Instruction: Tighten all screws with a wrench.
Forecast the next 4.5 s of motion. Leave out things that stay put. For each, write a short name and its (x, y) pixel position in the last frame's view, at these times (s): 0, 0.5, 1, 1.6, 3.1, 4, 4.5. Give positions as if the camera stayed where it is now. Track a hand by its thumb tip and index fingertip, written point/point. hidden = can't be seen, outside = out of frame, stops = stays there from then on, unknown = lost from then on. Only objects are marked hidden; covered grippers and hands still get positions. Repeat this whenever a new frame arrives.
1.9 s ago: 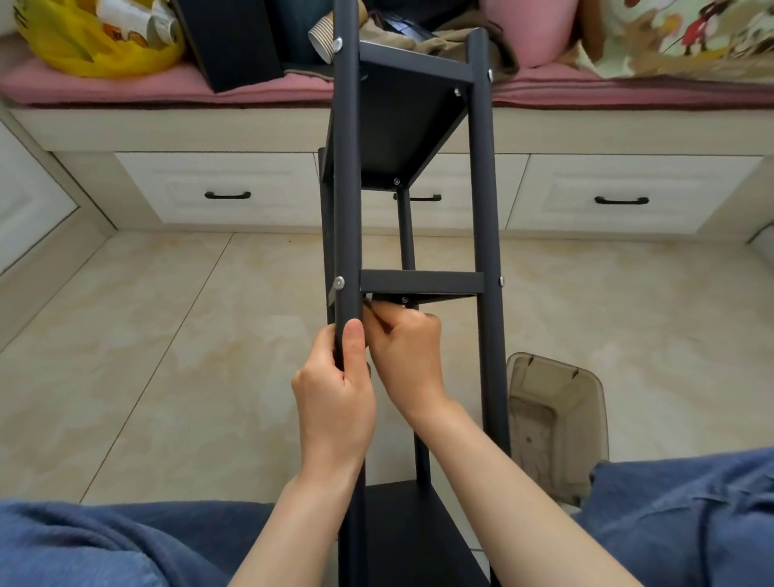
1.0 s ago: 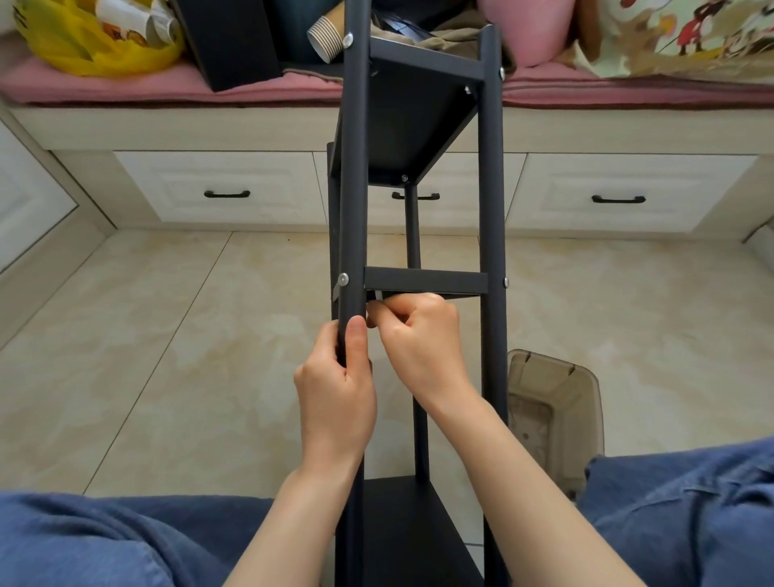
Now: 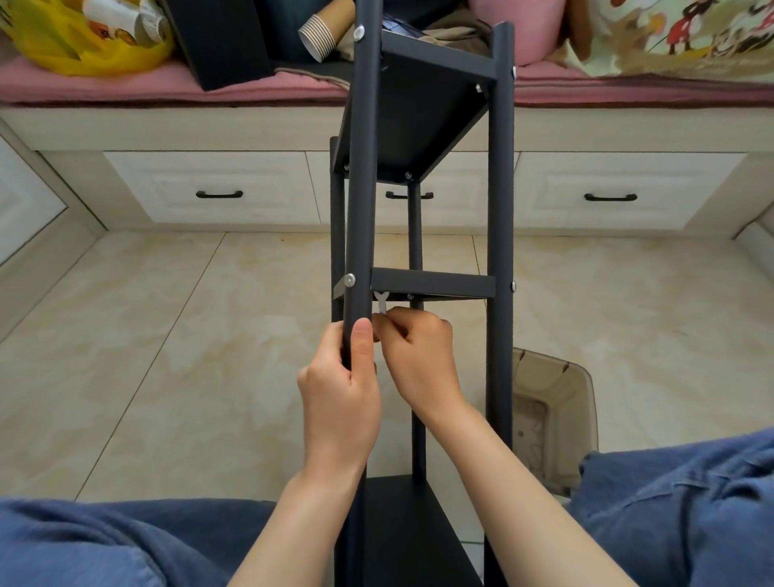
small silver wrench: (382, 305) (387, 300) (384, 301) (381, 303) hidden (511, 218) (489, 165)
left hand: (362, 322)/(375, 359) (365, 321)/(381, 349) (363, 322)/(374, 359) (362, 322)/(374, 354) (370, 316)/(381, 354) (372, 340)/(368, 364) (361, 330)/(363, 352)
right hand: (378, 315)/(378, 347) (382, 306)/(378, 338) (369, 303)/(367, 333) (373, 310)/(378, 342) (379, 296)/(373, 320) (502, 229)/(500, 259) (476, 180)/(475, 204)

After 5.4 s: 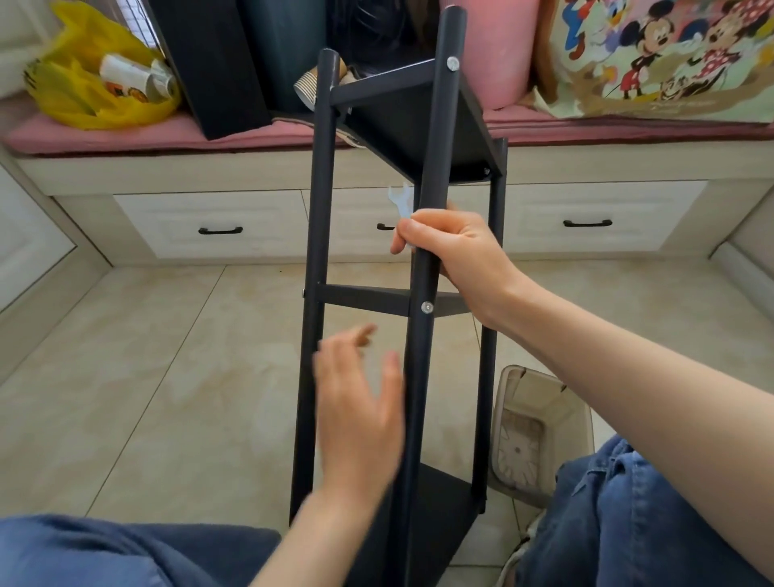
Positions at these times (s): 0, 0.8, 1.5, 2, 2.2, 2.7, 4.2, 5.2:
black three-tier metal rack: (399, 301) (393, 309) (381, 303) (368, 300) (359, 297) (351, 298) (354, 313) (361, 322)
small silver wrench: (404, 209) (374, 227) (414, 339) (357, 324) (346, 319) (331, 315) (320, 328) (322, 336)
left hand: (396, 350)/(378, 322) (409, 366)/(397, 359) (366, 355)/(362, 349) (348, 345)/(349, 346) (333, 341)/(337, 340) (319, 341)/(322, 336) (291, 344)/(314, 366) (298, 356)/(317, 379)
right hand: (399, 224)/(393, 257) (370, 239)/(358, 266) (408, 348)/(394, 358) (352, 331)/(338, 349) (342, 326)/(328, 342) (328, 319)/(315, 338) (316, 333)/(315, 359) (318, 341)/(318, 361)

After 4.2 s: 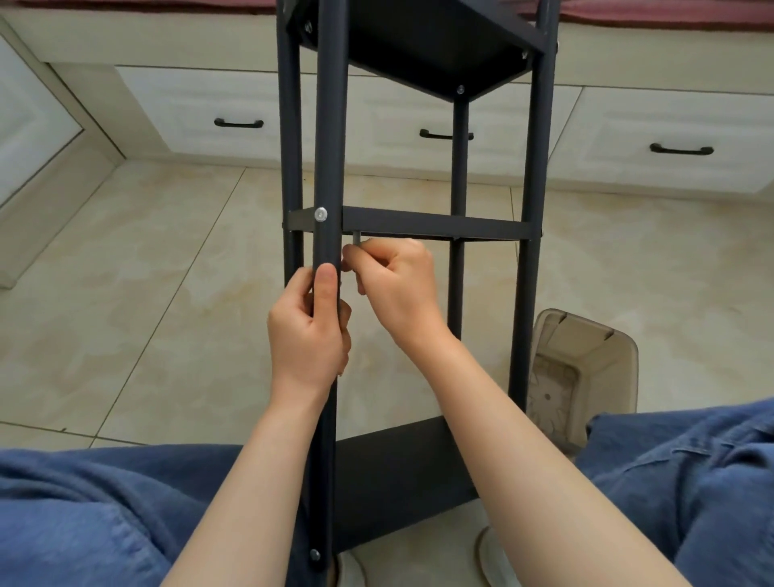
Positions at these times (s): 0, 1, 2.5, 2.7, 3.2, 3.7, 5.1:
black three-tier metal rack: (405, 224) (413, 237) (423, 241) (427, 242) (425, 242) (429, 244) (439, 244)
small silver wrench: (357, 241) (357, 251) (362, 251) (366, 254) (374, 262) (370, 255) (437, 298)
left hand: (322, 256)/(349, 286) (330, 271)/(352, 302) (335, 273)/(360, 304) (339, 277)/(357, 313) (339, 277)/(358, 310) (339, 276)/(358, 311) (371, 273)/(377, 303)
right hand: (350, 246)/(348, 278) (353, 257)/(350, 281) (362, 259)/(354, 285) (364, 255)/(359, 272) (373, 271)/(375, 299) (370, 262)/(373, 296) (446, 315)/(451, 323)

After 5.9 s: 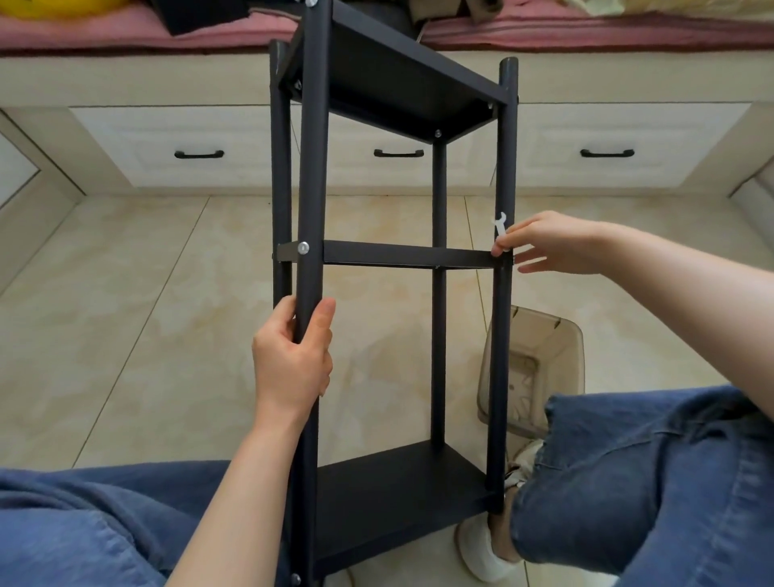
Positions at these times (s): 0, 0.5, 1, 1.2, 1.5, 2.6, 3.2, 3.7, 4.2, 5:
black three-tier metal rack: (389, 255) (387, 250) (368, 236) (364, 237) (362, 238) (369, 194) (355, 230) (358, 239) (339, 257) (355, 260)
small silver wrench: (501, 230) (483, 218) (479, 136) (470, 125) (451, 114) (360, 83) (307, 138) (356, 147) (346, 297) (337, 283)
left hand: (327, 295)/(327, 317) (296, 293)/(300, 317) (250, 291)/(263, 318) (250, 294)/(266, 317) (265, 293)/(269, 302) (422, 246)/(414, 250) (353, 282)/(368, 300) (326, 282)/(339, 314) (294, 302)/(311, 337) (303, 305)/(329, 328)
right hand: (494, 245)/(489, 260) (481, 233)/(486, 246) (476, 156)/(467, 180) (467, 142)/(444, 168) (445, 135)/(423, 161) (356, 107)/(330, 130) (299, 156)/(282, 182) (352, 166)/(337, 190) (350, 307)/(353, 332) (337, 286)/(330, 311)

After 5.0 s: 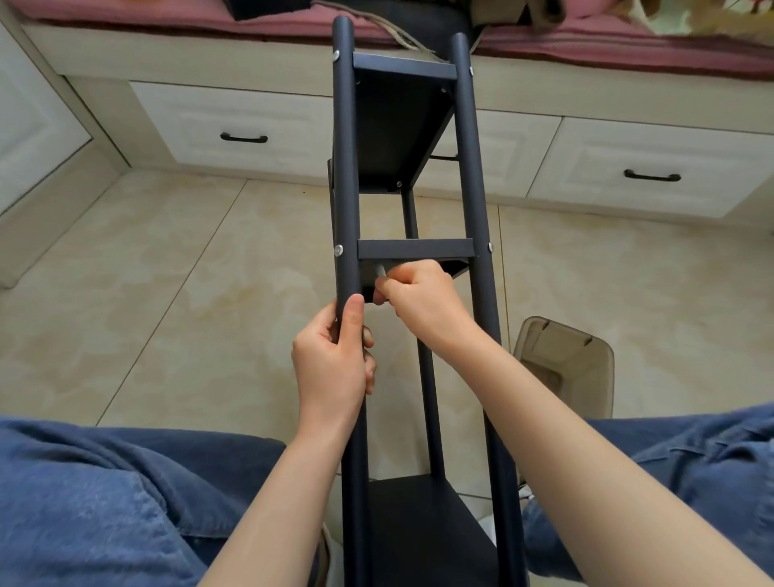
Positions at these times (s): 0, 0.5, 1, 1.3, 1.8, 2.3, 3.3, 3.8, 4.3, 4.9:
black three-tier metal rack: (409, 253) (419, 255) (422, 254) (429, 254) (441, 257) (442, 257) (448, 260) stops
small silver wrench: (382, 275) (379, 273) (375, 271) (382, 274) (395, 279) (394, 275) (401, 281) (400, 277) (392, 274) (398, 285)
left hand: (352, 291)/(377, 317) (359, 292)/(380, 322) (362, 295)/(382, 325) (367, 294)/(386, 329) (374, 296)/(395, 328) (374, 297)/(394, 328) (382, 299)/(400, 336) (383, 302)/(401, 331) (382, 302)/(398, 339) (380, 301)/(398, 338)
right hand: (381, 277)/(373, 300) (385, 276)/(379, 299) (372, 275)/(366, 299) (377, 274)/(366, 296) (394, 282)/(388, 312) (395, 278)/(387, 305) (400, 289)/(392, 314) (399, 281)/(390, 308) (390, 282)/(386, 310) (396, 295)/(395, 323)

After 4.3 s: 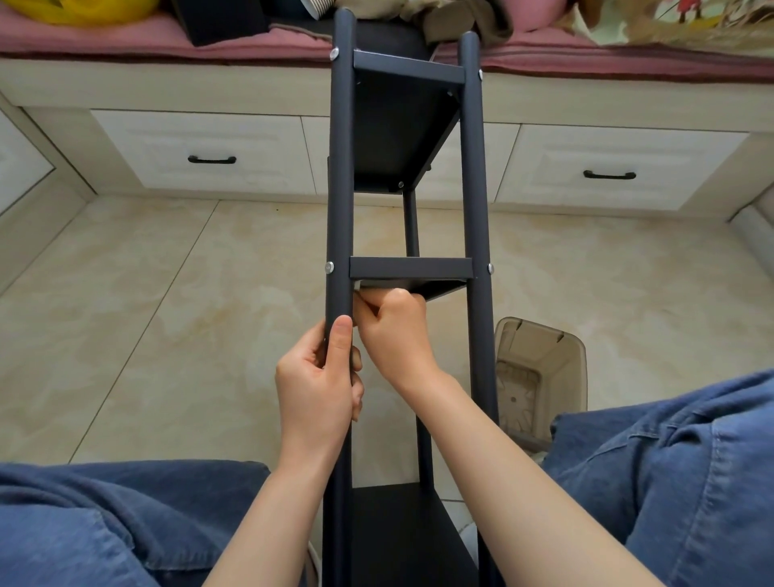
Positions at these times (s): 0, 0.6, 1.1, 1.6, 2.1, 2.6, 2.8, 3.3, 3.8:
small silver wrench: (357, 287) (364, 297) (362, 291) (360, 290) (365, 291) (370, 293) (368, 296) (423, 286) (467, 221)
left hand: (343, 316)/(362, 352) (341, 315)/(362, 351) (344, 317)/(363, 349) (345, 318)/(363, 351) (344, 316)/(362, 356) (346, 318)/(365, 354) (351, 317)/(366, 348) (364, 324)/(363, 344) (364, 327)/(361, 347)
right hand: (356, 295)/(353, 323) (363, 307)/(363, 335) (364, 297)/(358, 326) (359, 298)/(356, 327) (357, 288)/(351, 308) (369, 295)/(364, 324) (369, 303)/(368, 333) (422, 296)/(432, 326) (458, 237)/(456, 255)

